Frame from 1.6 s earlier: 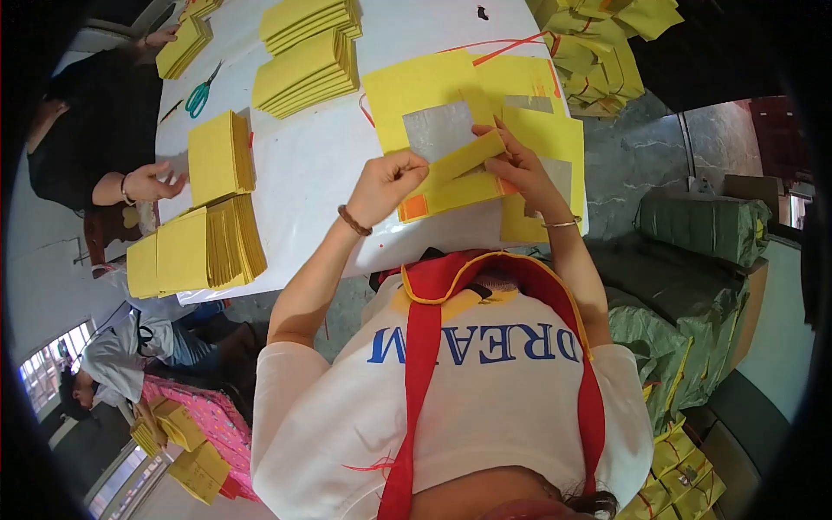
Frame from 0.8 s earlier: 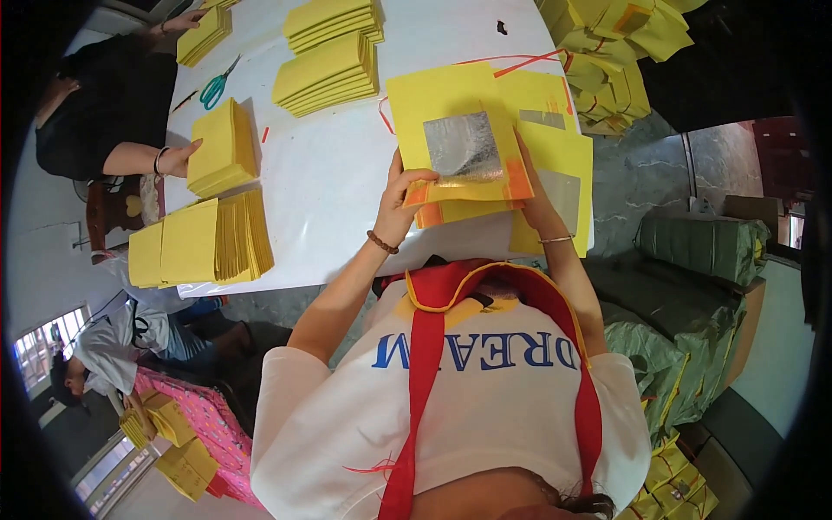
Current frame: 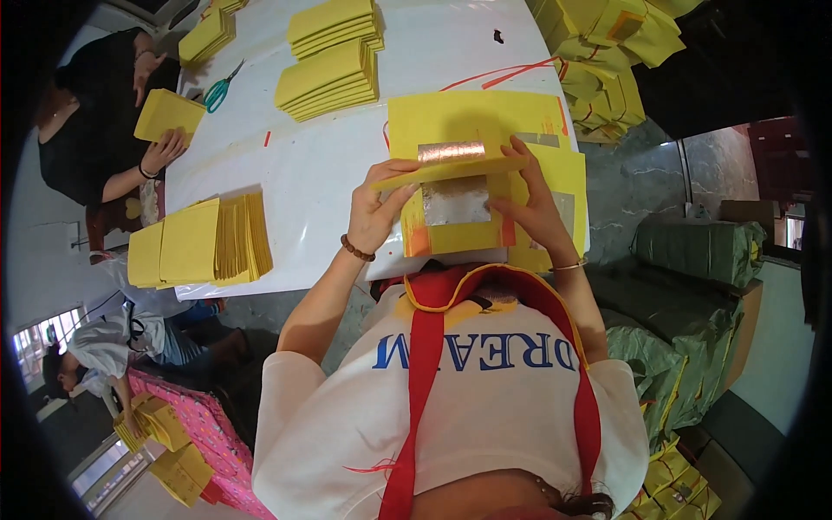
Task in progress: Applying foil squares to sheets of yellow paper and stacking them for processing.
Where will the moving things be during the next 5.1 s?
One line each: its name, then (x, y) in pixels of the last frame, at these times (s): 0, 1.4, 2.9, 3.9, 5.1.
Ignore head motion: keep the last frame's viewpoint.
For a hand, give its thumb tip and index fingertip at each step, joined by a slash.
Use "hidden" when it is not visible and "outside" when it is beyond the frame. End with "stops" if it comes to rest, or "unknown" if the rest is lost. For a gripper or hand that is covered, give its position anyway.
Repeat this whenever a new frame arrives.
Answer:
left hand: (412, 187)/(415, 172) (449, 193)/(452, 174) (444, 206)/(449, 211) (444, 206)/(448, 212) (435, 222)/(460, 197)
right hand: (490, 206)/(500, 148) (487, 187)/(490, 181) (490, 188)/(487, 172) (489, 188)/(487, 170) (565, 210)/(591, 183)

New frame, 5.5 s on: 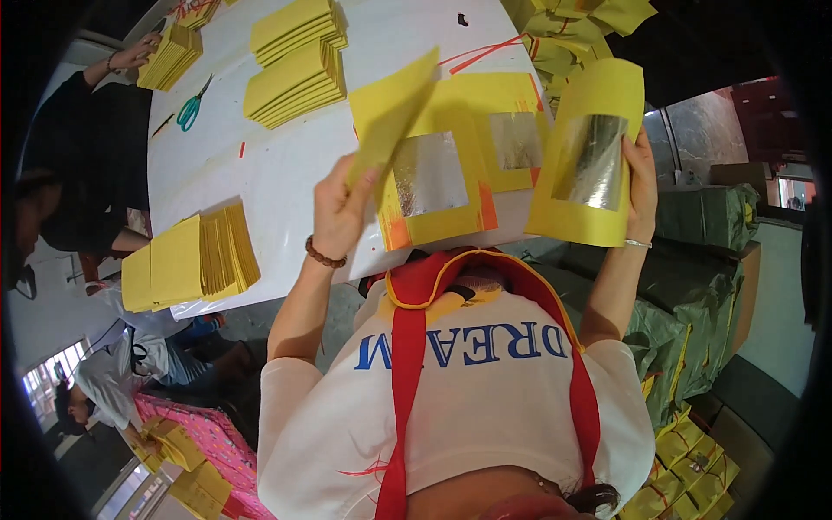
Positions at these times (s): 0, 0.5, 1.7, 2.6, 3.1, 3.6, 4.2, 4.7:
bunch of yellow foil-square sheets: (390, 120) (396, 92) (433, 143) (348, 99) (339, 81) (433, 143) (442, 144) (427, 119)
yellow sheet with foil square: (591, 156) (453, 201) hidden hidden hidden hidden hidden hidden
yellow foil sheet with orange marks: (508, 133) (508, 133) (508, 133) (541, 79) (437, 160) hidden hidden hidden
left hand: (375, 174)/(380, 159) (396, 184)/(410, 146) (427, 215)/(445, 180) (345, 129)/(354, 127) (308, 134)/(300, 104) (445, 207)/(457, 175) (353, 89)/(346, 49) (369, 148)/(358, 106)
right hand: (625, 137)/(620, 114) (480, 133)/(476, 110) (498, 129)/(487, 108) (583, 76)/(577, 50) (477, 160)/(468, 134) (494, 150)/(473, 141) (500, 131)/(468, 98) (497, 165)/(494, 109)

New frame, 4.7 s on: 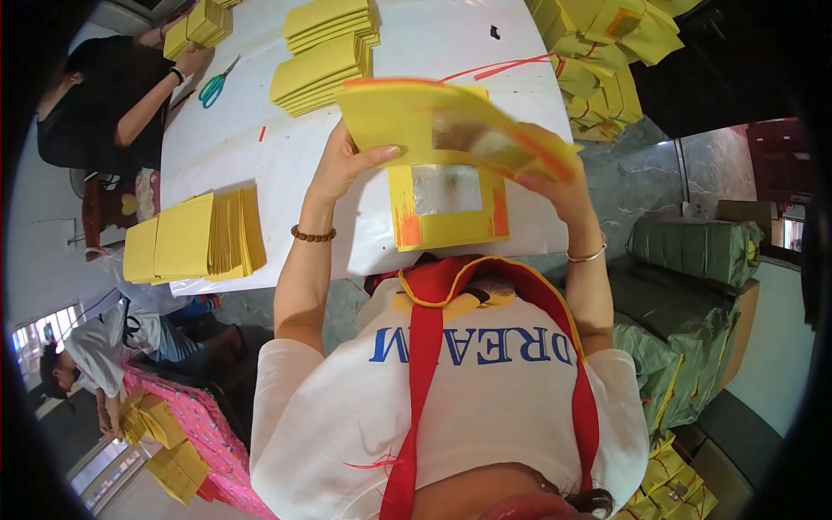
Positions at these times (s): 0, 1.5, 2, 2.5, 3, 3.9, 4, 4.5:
bunch of yellow foil-square sheets: (455, 127) (467, 131) (483, 191) (472, 202) (508, 175) (568, 153) (571, 152) (580, 146)
yellow foil sheet with orange marks: hidden hidden hidden hidden (425, 157) (445, 165) (445, 165) (442, 157)
left hand: (395, 149)/(388, 106) (446, 181)/(468, 153) (441, 203)/(459, 191) (433, 240)/(445, 218) (428, 206)/(430, 176) (440, 239)/(449, 221) (439, 240)/(444, 227) (430, 223)/(429, 214)
right hand: (517, 181)/(520, 126) (520, 161)/(507, 144) (516, 201)/(514, 175) (510, 217)/(503, 202) (547, 197)/(549, 187) (608, 187)/(604, 176) unknown

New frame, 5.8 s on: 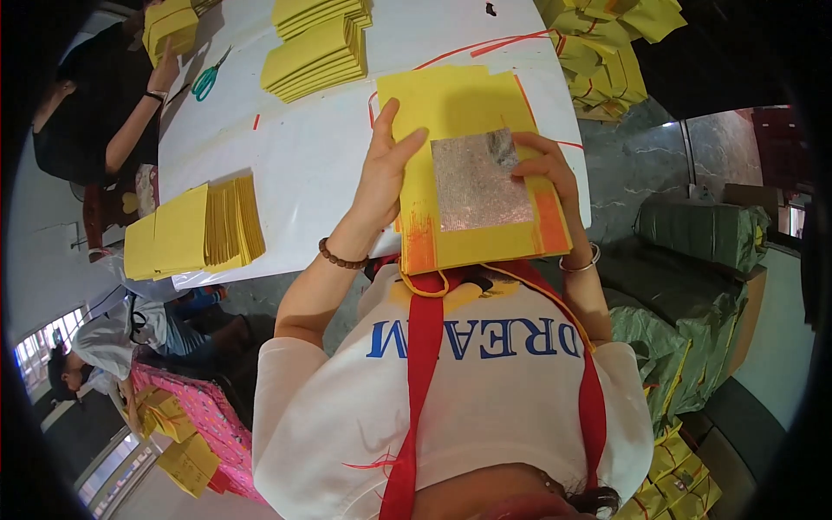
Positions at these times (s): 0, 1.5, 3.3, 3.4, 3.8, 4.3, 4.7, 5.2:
bunch of yellow foil-square sheets: (474, 175) (439, 151) (438, 142) (439, 142) (439, 143) (441, 144) (442, 146) (451, 155)
left hand: (417, 132)/(399, 101) (370, 150)/(371, 136) (424, 186)/(429, 191) (423, 186)/(428, 193) (423, 183)/(427, 190) (421, 189)/(424, 149) (404, 175)/(407, 168) (397, 180)/(415, 159)
right hand: (522, 183)/(517, 173) (570, 161)/(565, 127) (510, 149)/(488, 138) unknown

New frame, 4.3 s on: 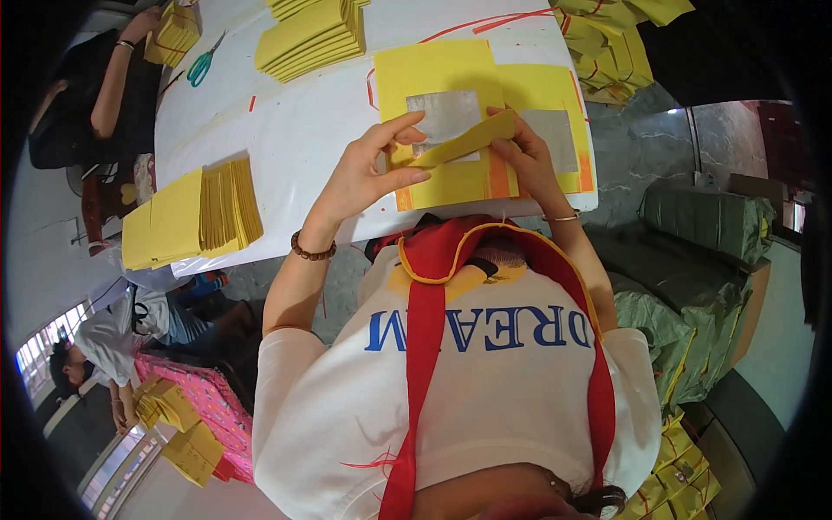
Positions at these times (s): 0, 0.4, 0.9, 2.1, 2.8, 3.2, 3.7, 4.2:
bunch of yellow foil-square sheets: (442, 120) (442, 122) (450, 130) (445, 137) (446, 138) (437, 134) (304, 13) (314, 26)
left hand: (421, 166)/(424, 124) (404, 151)/(407, 144) (396, 157)/(415, 135) (405, 162)/(373, 113) (460, 174)/(463, 127) (452, 175)/(462, 135) (283, 40)/(296, 8) (309, 62)/(320, 31)
right hand: (493, 145)/(486, 126) (492, 147)/(488, 122) (507, 154)/(511, 140) (493, 149)/(491, 136) (462, 204)/(464, 151) (513, 156)/(511, 111) (526, 142)/(520, 122) (517, 151)/(511, 132)

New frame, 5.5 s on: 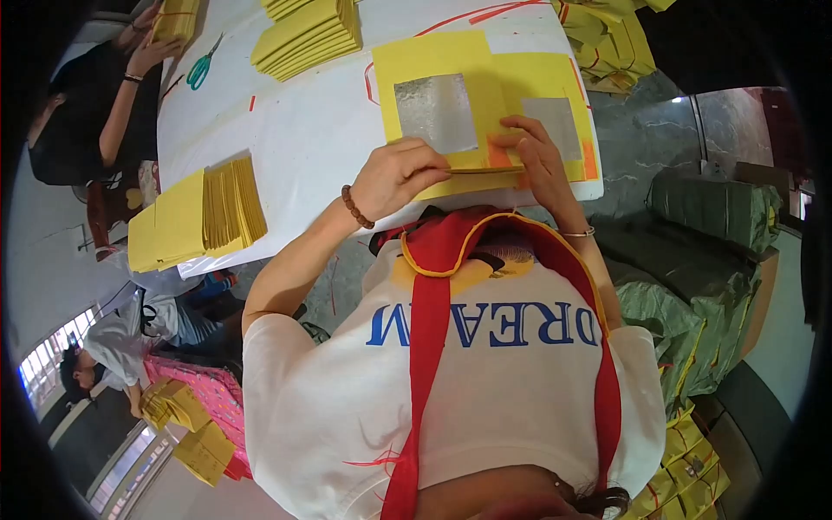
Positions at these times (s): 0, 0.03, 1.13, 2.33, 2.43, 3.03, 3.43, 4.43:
left hand: (441, 177)/(444, 166) (440, 174)/(442, 166) (434, 158)/(435, 164) (432, 177)/(434, 175) (432, 178)/(434, 173) (440, 201)/(468, 167) (435, 185)/(453, 167) (430, 171)/(435, 159)
right hand: (517, 142)/(497, 140) (518, 143)/(497, 140) (500, 172)/(502, 142) (504, 168)/(498, 137) (504, 168)/(499, 138) (504, 145)/(501, 138) (509, 143)/(502, 135) (512, 152)/(508, 131)

